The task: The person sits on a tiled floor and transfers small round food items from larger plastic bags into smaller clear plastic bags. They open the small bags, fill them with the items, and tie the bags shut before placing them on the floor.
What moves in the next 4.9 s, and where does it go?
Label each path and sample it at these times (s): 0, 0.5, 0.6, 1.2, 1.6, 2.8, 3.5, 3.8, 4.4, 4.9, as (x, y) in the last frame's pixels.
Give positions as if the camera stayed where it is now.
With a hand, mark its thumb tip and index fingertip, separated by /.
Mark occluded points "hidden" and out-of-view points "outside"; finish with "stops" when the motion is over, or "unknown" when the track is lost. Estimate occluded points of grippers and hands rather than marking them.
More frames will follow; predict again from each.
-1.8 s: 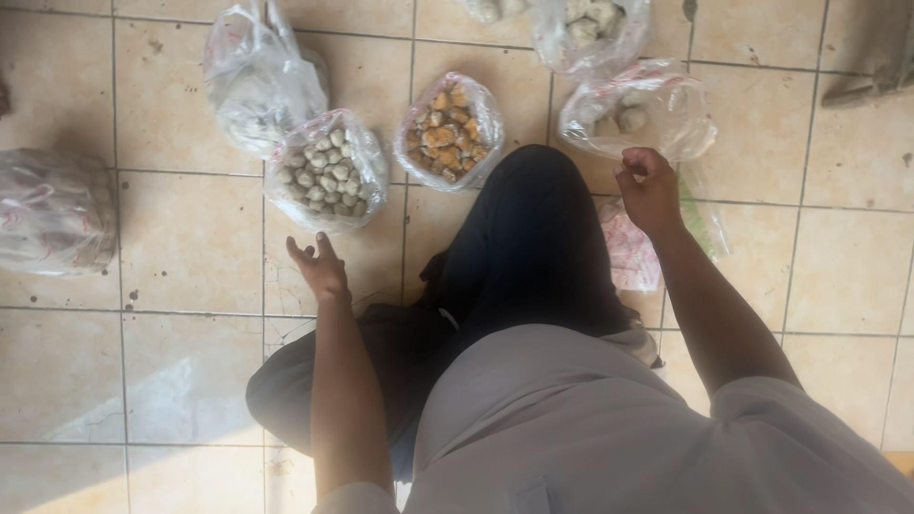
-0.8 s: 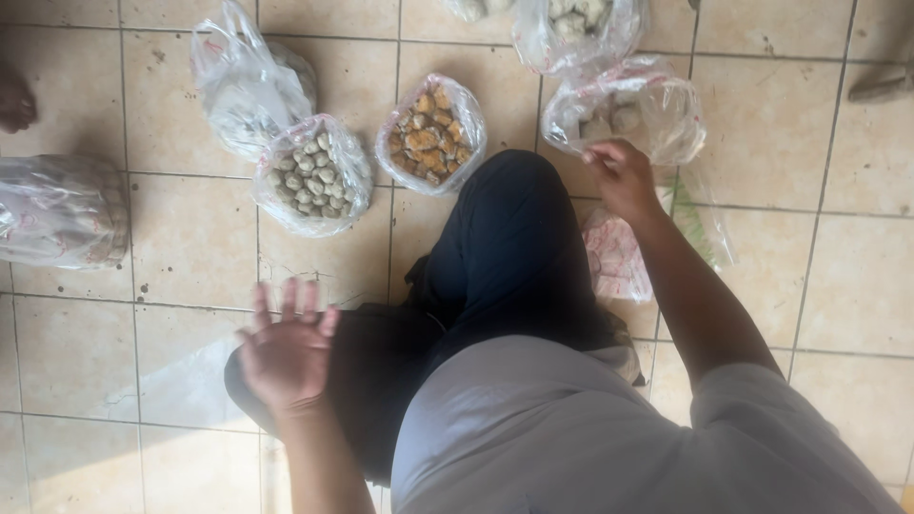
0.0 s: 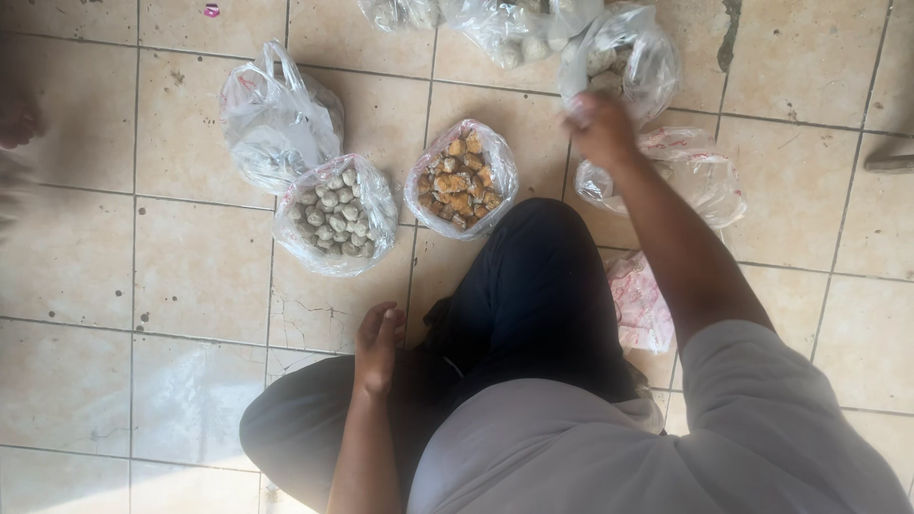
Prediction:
plastic bag of small grey meatballs: (336, 214) (336, 214) (336, 214) (336, 214) (336, 214) (336, 214) (337, 207) (344, 205) (325, 215) (307, 226)
plastic bag of large grey meatballs: (621, 63) (644, 68) (646, 64) (631, 67) (623, 68) (482, 236) (406, 246) (392, 256) stops
left hand: (392, 312)/(397, 306) (539, 235)/(533, 199) (543, 237)/(538, 201) (417, 297)/(416, 289) (406, 257)/(401, 256) (389, 261)/(389, 255) (301, 256)/(273, 256) (298, 242)/(273, 248) (247, 266)/(255, 267) (278, 262)/(249, 252)
right hand: (567, 118)/(579, 101) (572, 102)/(597, 51) (565, 107)/(596, 52) unknown

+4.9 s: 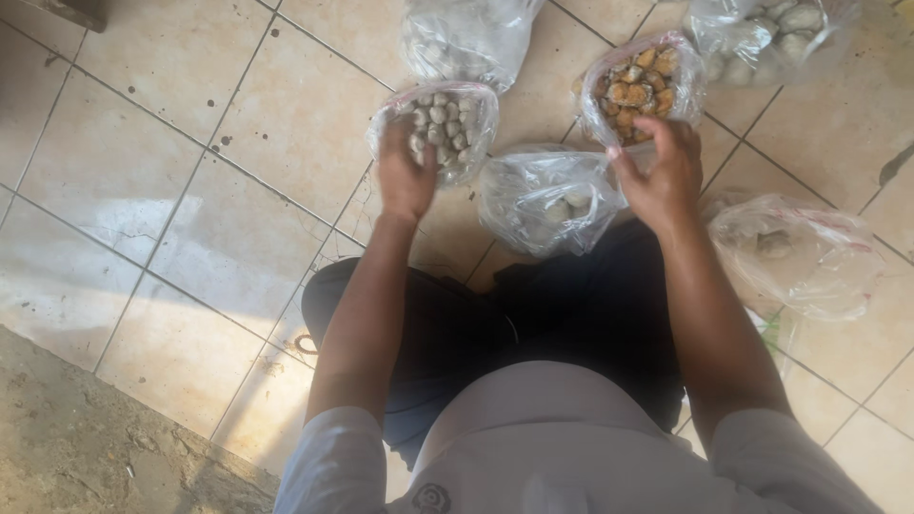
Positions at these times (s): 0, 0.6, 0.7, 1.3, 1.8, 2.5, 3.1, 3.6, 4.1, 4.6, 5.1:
plastic bag of small grey meatballs: (440, 130) (459, 124) stops
plastic bag of large grey meatballs: (550, 200) (577, 203) (577, 208) (549, 189) (555, 195) (553, 186) (548, 191) (570, 185) (564, 170) (571, 181) (571, 181)
left hand: (439, 146)/(419, 119) (496, 211)/(494, 200) (502, 207)/(500, 196) (481, 215)/(459, 206) (530, 212)/(508, 197) (494, 180)/(501, 187) (527, 199)/(496, 187) (510, 167)/(516, 170) (527, 176)/(519, 159) (459, 199)/(459, 180) (424, 203)/(427, 197)
right hand: (605, 153)/(631, 126) (637, 166)/(653, 142) (619, 177)/(639, 146) (587, 179)/(587, 162) (592, 154)/(588, 159) (620, 132)/(619, 133) (569, 197)/(580, 175) (633, 146)/(625, 141) (603, 179)/(615, 160) (695, 232)/(712, 218) (807, 355)/(819, 350)

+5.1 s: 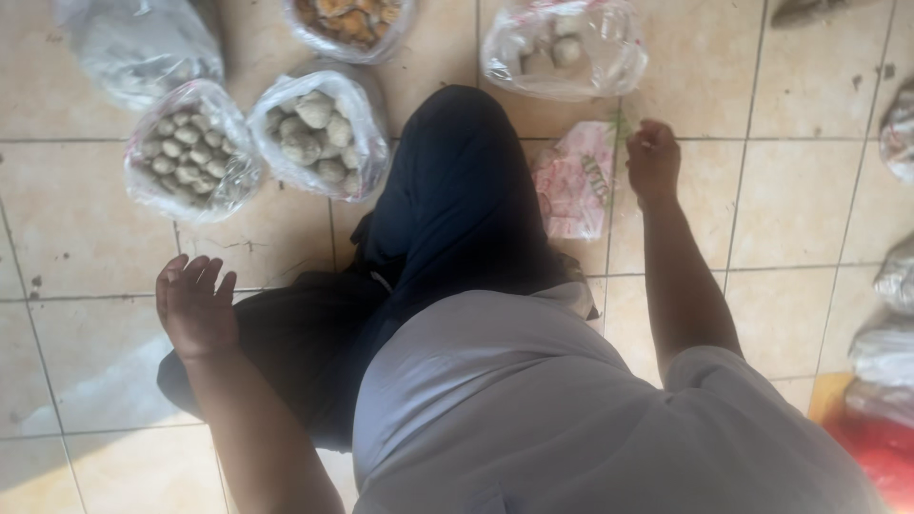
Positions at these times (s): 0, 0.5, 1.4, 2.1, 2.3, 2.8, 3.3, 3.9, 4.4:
pack of pink-printed plastic bags: (581, 180) (587, 175) (581, 186) (579, 178) (579, 174) (537, 178) (446, 261) (458, 237) (451, 233)
left hand: (170, 271)/(179, 258) (198, 261)/(197, 255) (234, 240)/(235, 237) (236, 242)/(235, 238) (243, 239)/(236, 231) (484, 240)/(459, 177) (435, 230)/(426, 198) (469, 208)/(474, 185) (451, 208)/(443, 215)
right hand: (633, 136)/(640, 124) (542, 193)/(551, 186) (593, 150)/(604, 154) (625, 126)/(633, 131) (643, 110)/(643, 110) (649, 83)/(644, 85) (492, 166)/(493, 153) (476, 189)/(459, 182) (479, 207)/(480, 178)

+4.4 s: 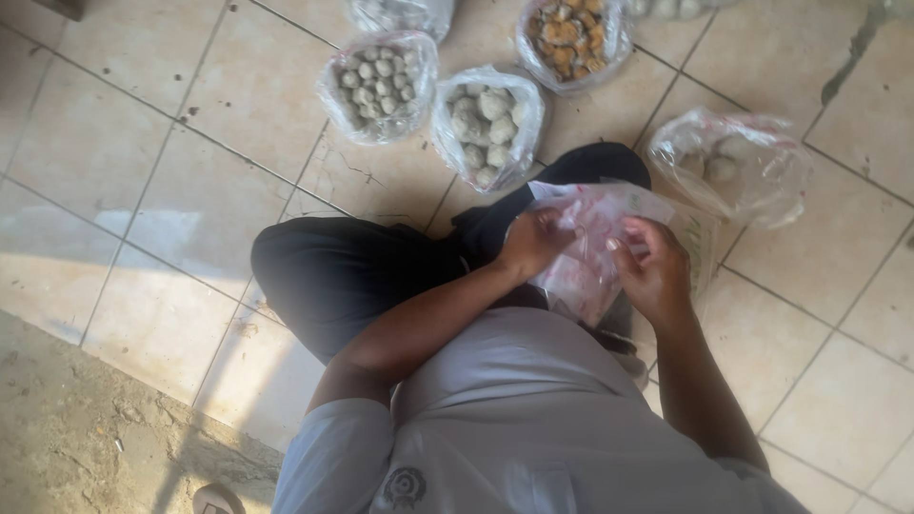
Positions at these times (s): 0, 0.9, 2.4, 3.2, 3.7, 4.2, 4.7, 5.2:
plastic bag of large grey meatballs: (488, 127) (488, 127) (488, 127) (488, 127) (488, 127) (488, 127) (488, 127) (520, 107)
pack of pink-printed plastic bags: (600, 246) (602, 234) (686, 257) (740, 331) (739, 306) stops
small clear plastic bag: hidden hidden hidden (558, 181) (482, 195) (427, 170) (390, 174) (352, 149)
left hand: (579, 231)/(564, 234) (571, 235)/(568, 232) (569, 232)/(565, 217) (502, 199)/(513, 192) (483, 230)/(487, 215) (428, 204)/(407, 133) (345, 189)/(332, 153) (287, 155)/(289, 131)
right hand: (612, 242)/(627, 220) (566, 257)/(581, 212) (715, 266)/(715, 253) (694, 314)/(717, 298) (520, 193)/(514, 181) (455, 164)/(451, 157) (450, 134)/(459, 108) (602, 69)/(595, 74)

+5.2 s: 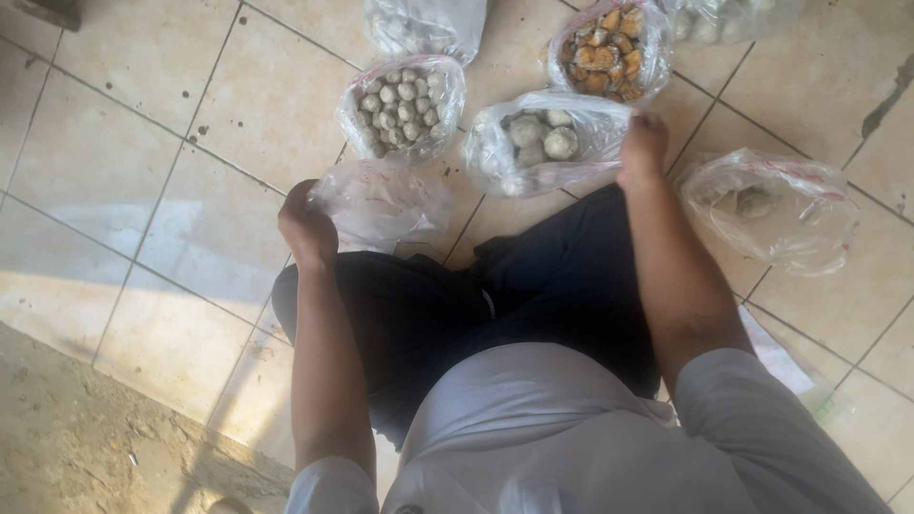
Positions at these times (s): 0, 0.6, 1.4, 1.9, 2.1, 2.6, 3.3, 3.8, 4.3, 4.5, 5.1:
plastic bag of small grey meatballs: (403, 110) (403, 110) (403, 110) (403, 110) (403, 110) (428, 133) (453, 128) stops
plastic bag of large grey meatballs: (546, 143) (583, 137) stops
small clear plastic bag: (383, 206) (426, 240) (458, 201) (438, 246) (431, 233) (431, 233) (431, 233) (447, 240) (451, 226) (452, 225) (444, 235)
left hand: (310, 206)/(312, 180) (387, 182)/(381, 182) (423, 219)/(393, 194) (383, 214)/(360, 174) (359, 206)/(362, 186) (394, 184)/(375, 161) (407, 189)/(399, 163) (419, 256)/(410, 205) (431, 260)/(426, 211) (431, 248)/(427, 202) (454, 278)/(472, 241)
right hand: (635, 111)/(627, 114) (620, 103)/(643, 88) (443, 217)/(420, 188) (423, 247)/(406, 227) (426, 172)/(420, 158) (486, 122)/(489, 104) (455, 162)/(440, 138) (470, 183)/(464, 186) (477, 180)/(471, 169) (476, 161)/(461, 153) (454, 170)/(455, 156)

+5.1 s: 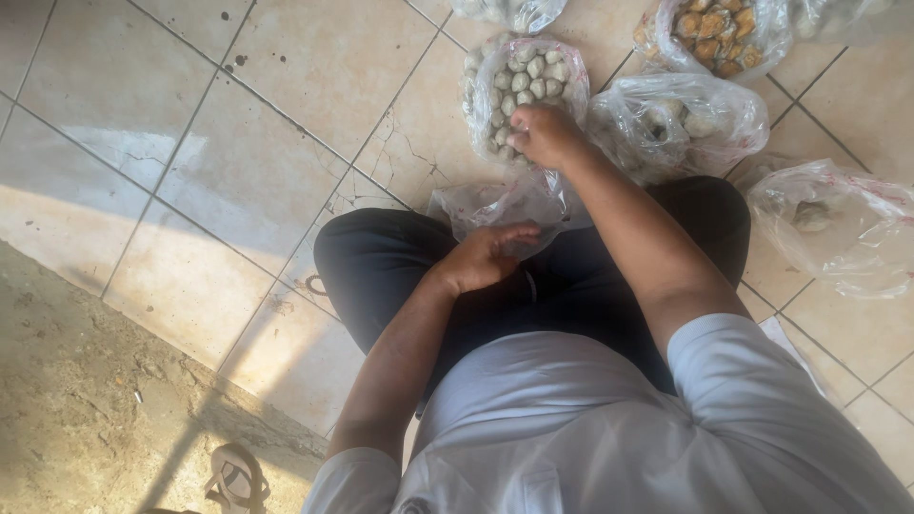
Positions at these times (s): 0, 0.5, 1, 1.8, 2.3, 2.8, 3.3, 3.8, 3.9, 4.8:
small clear plastic bag: (507, 211) (516, 215) (510, 209) (527, 204) (507, 214) (529, 206) stops
left hand: (509, 257)/(536, 222) (487, 237)/(504, 186) (501, 251)/(501, 199) (496, 233)/(484, 179) (494, 235)/(479, 175) (490, 225)/(474, 168) (491, 226)/(476, 167) (494, 224)/(481, 167) (492, 222)/(480, 166) (489, 231)/(479, 171)
right hand: (515, 141)/(518, 125) (538, 133)/(534, 127) (520, 202)/(518, 197) (530, 124)/(528, 115) (503, 203)/(499, 193) (536, 117)/(521, 106) (534, 213)/(537, 214) (513, 108)/(526, 79) (516, 109)/(524, 82) (519, 132)/(515, 128)

